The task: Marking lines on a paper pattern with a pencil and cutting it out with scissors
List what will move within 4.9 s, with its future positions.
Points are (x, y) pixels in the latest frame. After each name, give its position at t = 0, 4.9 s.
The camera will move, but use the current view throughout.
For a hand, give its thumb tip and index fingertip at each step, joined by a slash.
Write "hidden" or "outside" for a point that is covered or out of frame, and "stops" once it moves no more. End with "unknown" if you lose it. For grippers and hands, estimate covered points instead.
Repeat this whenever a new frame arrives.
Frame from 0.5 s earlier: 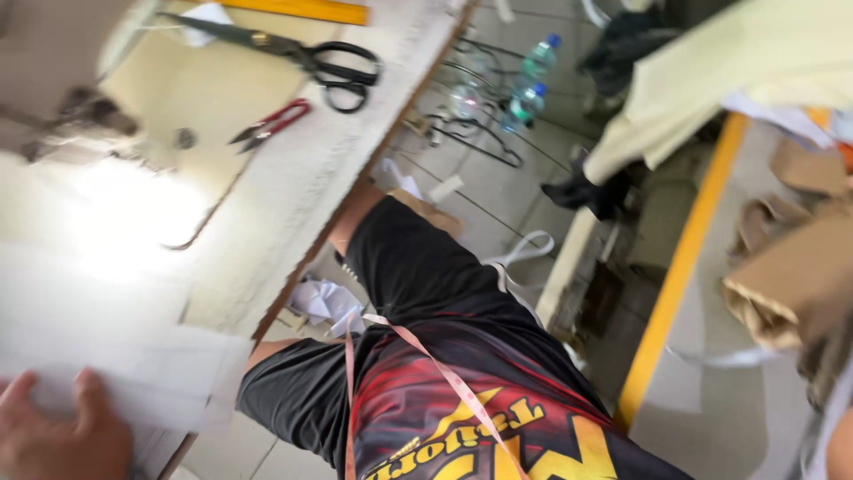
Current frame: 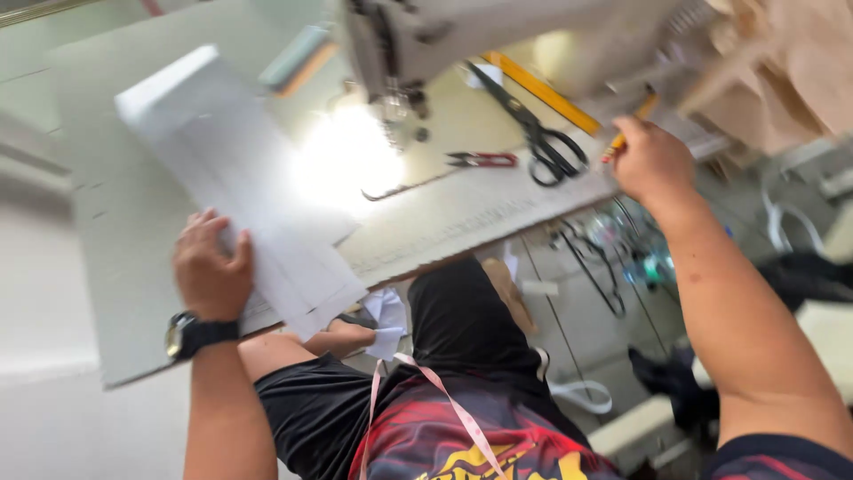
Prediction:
large black-handled scissors: (530, 128) (394, 328)
white pattern strip with pencil lines: (240, 200) (310, 274)
left hand: (242, 233)/(227, 220) (301, 256)/(264, 244)
right hand: (617, 153)/(617, 129) (418, 385)/(410, 331)

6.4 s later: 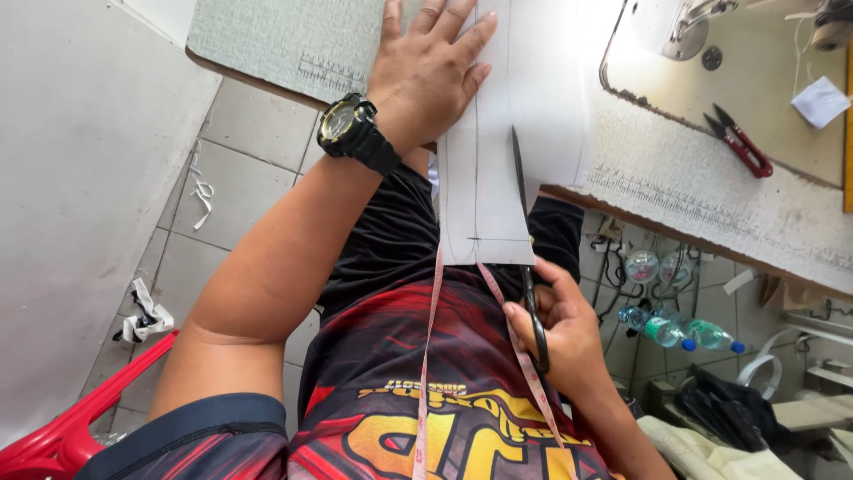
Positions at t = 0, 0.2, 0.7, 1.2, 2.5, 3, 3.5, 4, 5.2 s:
large black-handled scissors: (525, 233) (526, 221) (525, 226) (524, 212) (522, 187) (521, 156) (518, 155) (524, 180) (527, 166)
white pattern strip with pencil lines: (486, 133) (485, 141) (484, 145) (484, 158) (489, 172) (486, 173) (487, 179) (489, 185) (494, 191)
left hand: (489, 64)/(494, 14) (488, 76)/(493, 25) (490, 81)/(494, 31) (490, 99)/(495, 51) (487, 129)/(495, 88) (490, 80)/(495, 28) (488, 94)/(493, 45) (491, 112)/(495, 64) (480, 63)/(487, 16)
right hand: (509, 307)/(526, 255) (504, 296)/(523, 242) (504, 306)/(521, 250) (497, 297)/(521, 243) (510, 305)/(520, 242) (503, 296)/(522, 239) (501, 294)/(521, 237) (496, 282)/(520, 217) (501, 269)/(521, 205)

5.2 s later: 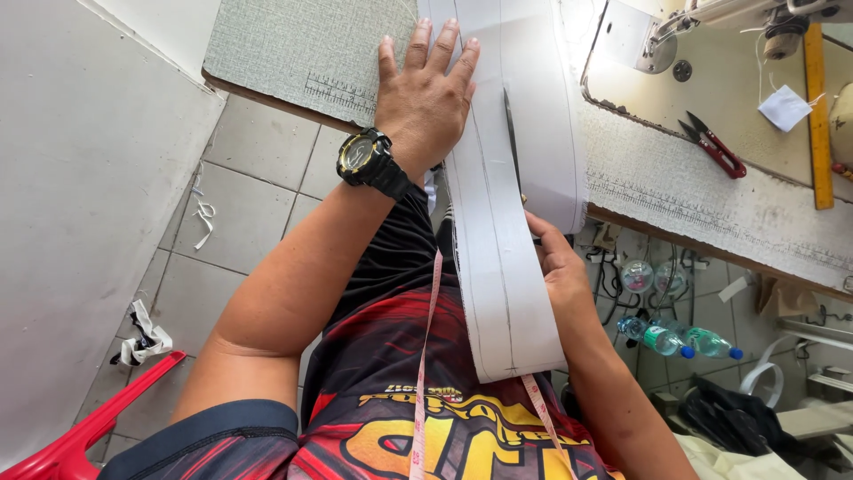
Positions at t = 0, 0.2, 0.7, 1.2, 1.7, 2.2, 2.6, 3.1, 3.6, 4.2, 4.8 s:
large black-handled scissors: (517, 173) (518, 175) (515, 143) (520, 148) (520, 163) (519, 161) (515, 146) (518, 147) outside (610, 52) (623, 65)
white pattern strip with pencil lines: (488, 200) (490, 206) (496, 219) (504, 245) (505, 250) (507, 254) (502, 254) (481, 253) (498, 139) (454, 108) (444, 98)
white offcut strip with frayed edge: hidden hidden hidden hidden hidden hidden (567, 111) (567, 111) (567, 111) (567, 111) (556, 36)
left hand: (470, 83)/(475, 41) (471, 95)/(476, 53) (478, 126)/(479, 83) (481, 127)/(480, 80) (480, 135)/(478, 90) (481, 147)/(479, 101) (480, 148)/(478, 102) (472, 134)/(470, 88) (548, 177)/(549, 119) (518, 122)/(496, 67) (467, 82)/(466, 58)
right hand: (496, 270)/(513, 210) (505, 270)/(517, 216) (513, 267)/(517, 217) (516, 277)/(522, 230) (512, 276)/(521, 223) (503, 244)/(518, 197) (496, 234)/(516, 183) (507, 189)/(518, 147) outside (598, 123)/(619, 62) (509, 105)/(544, 96)

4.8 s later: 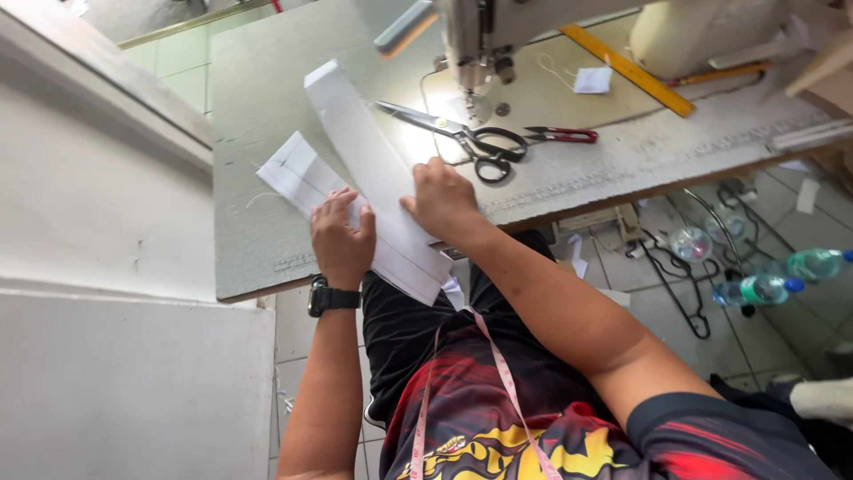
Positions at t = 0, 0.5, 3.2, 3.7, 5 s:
white pattern strip with pencil lines: (360, 224) (360, 227) (376, 232) (358, 221) (352, 222)
white offcut strip with frayed edge: (373, 160) (384, 157) outside outside (692, 197)
left hand: (366, 207)/(358, 195) (382, 207)/(372, 191) (347, 198)/(342, 187) (361, 207)/(354, 197) (366, 207)/(357, 199)
right hand: (403, 201)/(422, 182) (406, 197)/(411, 166) outside outside (722, 235)/(737, 196)

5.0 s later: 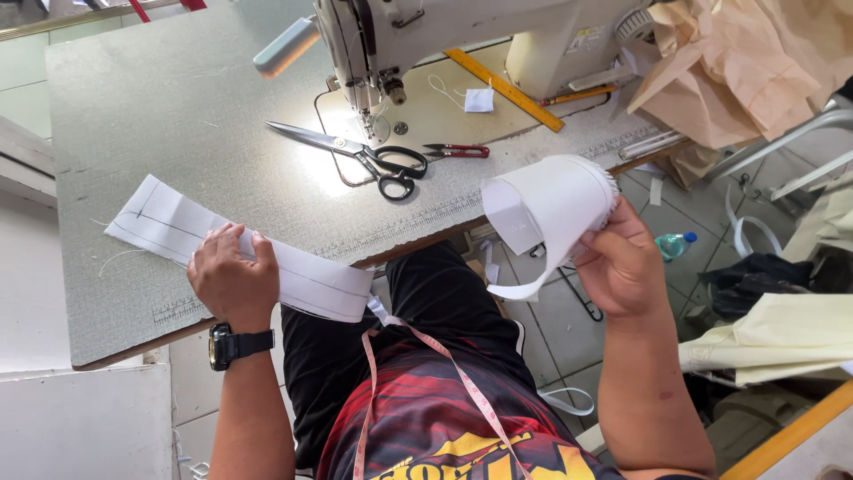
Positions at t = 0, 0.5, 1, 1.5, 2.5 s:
white offcut strip with frayed edge: (553, 207) (537, 130) (503, 96) (492, 94) (495, 114)
left hand: (255, 238)/(244, 230) (256, 237)/(243, 230) (256, 238)/(243, 230) (254, 234)/(241, 227) (251, 221)/(213, 201)
right hand: (583, 236)/(590, 202) (577, 169)/(574, 152) (534, 126)/(545, 99) (521, 125)/(529, 98) (391, 197)/(375, 170)

